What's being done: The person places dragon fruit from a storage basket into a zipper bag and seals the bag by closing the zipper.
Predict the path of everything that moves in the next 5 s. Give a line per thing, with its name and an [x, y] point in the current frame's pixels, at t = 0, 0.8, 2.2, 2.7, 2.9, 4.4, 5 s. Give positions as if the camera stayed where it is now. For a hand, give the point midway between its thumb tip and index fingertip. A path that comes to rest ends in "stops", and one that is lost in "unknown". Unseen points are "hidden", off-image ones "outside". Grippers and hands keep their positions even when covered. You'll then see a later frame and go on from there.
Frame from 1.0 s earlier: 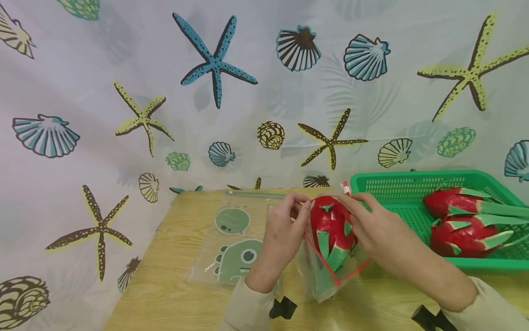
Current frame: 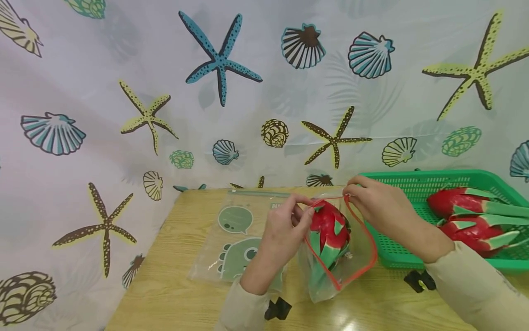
red-zipper cartoon print bag: [337, 248] [340, 246] [328, 227] [322, 227] [321, 227] [338, 233] [338, 233]
dragon fruit: [328, 234] [330, 234] [341, 223] [332, 219] [331, 219] hidden hidden
left hand: [313, 206] [355, 296] [271, 194] [265, 192] [266, 191] [363, 185] [357, 186]
right hand: [343, 196] [347, 193] [381, 190] [372, 186] [373, 186] [367, 189] [366, 190]

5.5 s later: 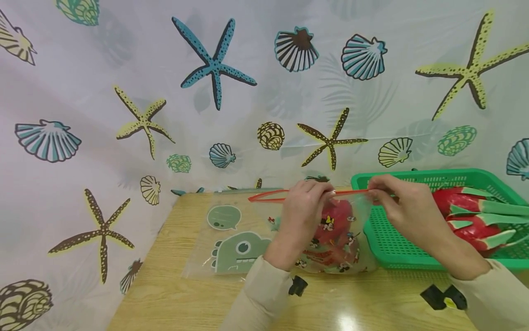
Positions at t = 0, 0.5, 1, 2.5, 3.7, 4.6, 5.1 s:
red-zipper cartoon print bag: [329, 233] [327, 233] [325, 232] [320, 233] [304, 208] [315, 208] [319, 211]
dragon fruit: [332, 218] [328, 218] [325, 217] [324, 218] [307, 197] [315, 196] [320, 198]
dragon fruit: [335, 252] [333, 252] [331, 251] [328, 252] [322, 232] [329, 226] [332, 227]
left hand: [332, 189] [315, 192] [299, 195] [259, 197] [325, 236] [317, 227] [318, 227]
right hand: [365, 190] [368, 192] [368, 193] [370, 192] [327, 223] [317, 231] [321, 236]

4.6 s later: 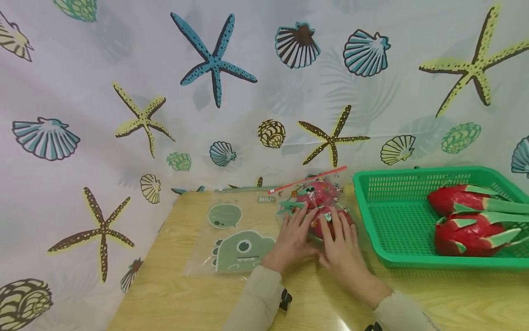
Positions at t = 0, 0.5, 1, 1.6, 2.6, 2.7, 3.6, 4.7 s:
left hand: [319, 226] [319, 225] [298, 219] [247, 220] [210, 230] [209, 229] [218, 215] [270, 232]
right hand: [319, 230] [322, 235] [324, 234] [300, 236] [275, 262] [277, 262] [286, 254] [290, 206]

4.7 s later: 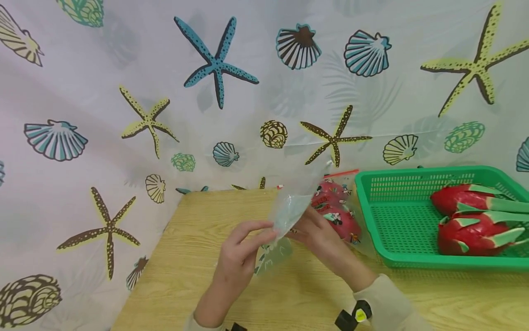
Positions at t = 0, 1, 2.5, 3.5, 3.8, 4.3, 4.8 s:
green dinosaur zipper bag: [289, 213] [319, 229] [300, 227] [301, 231] [310, 234] stops
left hand: [271, 231] [285, 254] [337, 224] [325, 224] [314, 221] [296, 211] [284, 209]
right hand: [291, 205] [343, 196] [338, 212] [327, 222] [336, 220] [356, 216] [367, 212]

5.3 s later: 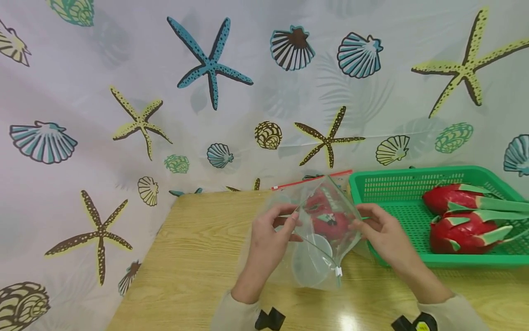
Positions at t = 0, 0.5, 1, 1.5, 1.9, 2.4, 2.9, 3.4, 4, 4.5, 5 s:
green dinosaur zipper bag: [308, 235] [306, 234] [301, 235] [300, 236] stops
dragon fruit: [464, 233] [464, 233] [464, 233] [464, 233] [457, 233] [459, 234] [457, 234] [434, 226] [420, 211] [415, 200] [406, 193]
right hand: [349, 211] [355, 209] [381, 207] [403, 216] [430, 232] [450, 230] [447, 231] [426, 225] [414, 210] [413, 198] [409, 190]

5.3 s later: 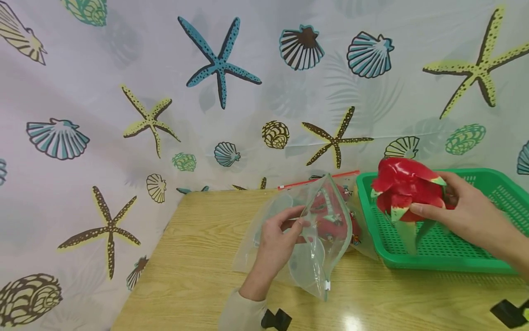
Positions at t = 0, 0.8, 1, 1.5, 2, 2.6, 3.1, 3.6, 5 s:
green dinosaur zipper bag: [303, 236] [302, 239] [302, 240] [287, 231] [288, 221] [280, 227] [283, 229] [287, 228] [281, 246]
dragon fruit: [409, 192] [371, 193] [355, 200] [338, 222] [338, 244] [340, 235] [340, 230] [334, 233] [315, 239]
left hand: [306, 211] [308, 214] [310, 214] [303, 210] [310, 213] [314, 226] [310, 242] [311, 233] [310, 235]
right hand: [412, 189] [378, 188] [364, 195] [348, 214] [342, 222] [350, 212] [348, 207] [339, 210] [315, 228]

